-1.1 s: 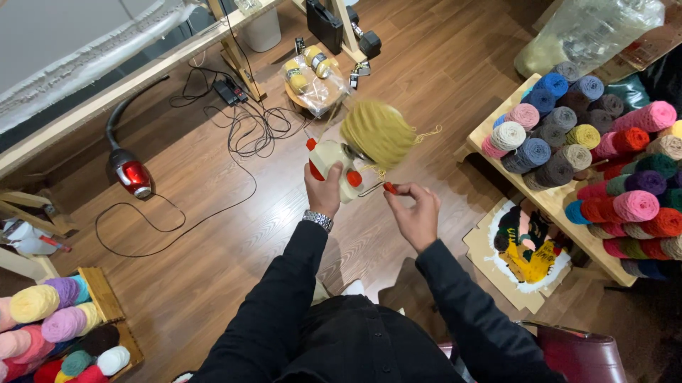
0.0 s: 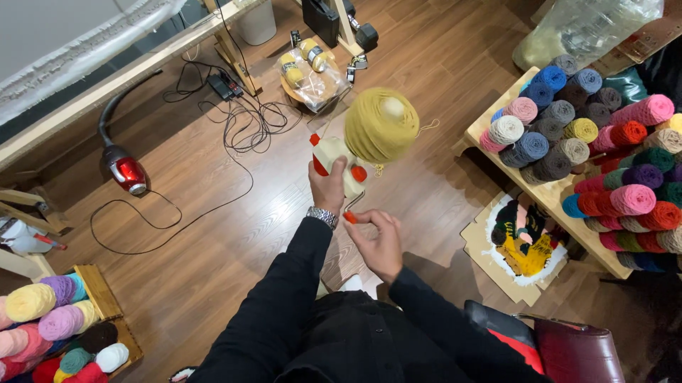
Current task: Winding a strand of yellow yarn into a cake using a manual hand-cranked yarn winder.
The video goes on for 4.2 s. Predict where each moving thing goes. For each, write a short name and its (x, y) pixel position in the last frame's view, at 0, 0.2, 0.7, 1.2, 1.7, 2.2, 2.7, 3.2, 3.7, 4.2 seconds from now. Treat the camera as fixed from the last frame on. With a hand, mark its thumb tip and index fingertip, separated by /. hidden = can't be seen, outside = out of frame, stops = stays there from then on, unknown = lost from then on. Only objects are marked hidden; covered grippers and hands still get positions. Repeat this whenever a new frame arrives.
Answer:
yellow yarn cake: (380, 124) (376, 125) (378, 132) (375, 129) (383, 128) (373, 117) (346, 107) (345, 97) (346, 106) (353, 111)
left hand: (348, 158)/(333, 161) (349, 159)/(334, 162) (343, 159)/(329, 162) (345, 162)/(332, 164) (349, 159)/(333, 163) (342, 153)/(330, 156) (326, 149)/(323, 149) (327, 145)/(324, 145) (323, 149)/(324, 149) (333, 153)/(323, 150)
right hand: (343, 224)/(352, 221) (350, 219)/(357, 215) (368, 208)/(376, 207) (376, 197)/(384, 194) (341, 226)/(349, 221) (386, 194)/(391, 191) (378, 191)/(380, 191) (349, 208)/(346, 202) (388, 171)/(392, 170) (354, 219)/(357, 216)

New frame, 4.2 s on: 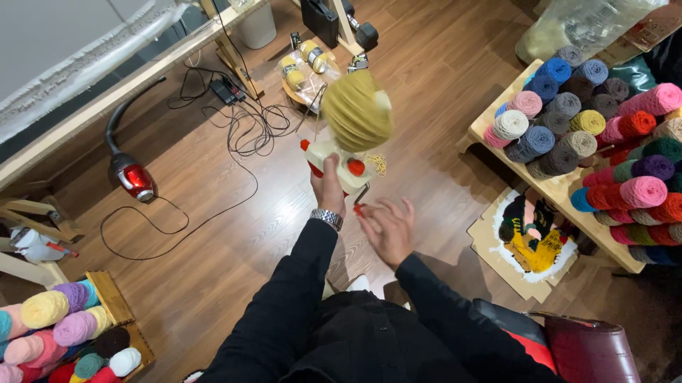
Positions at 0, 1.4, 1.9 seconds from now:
yellow yarn cake: (357, 111) (376, 116) (372, 129)
right hand: (360, 219)/(363, 216) (363, 213)/(370, 212) (394, 194)/(400, 189)

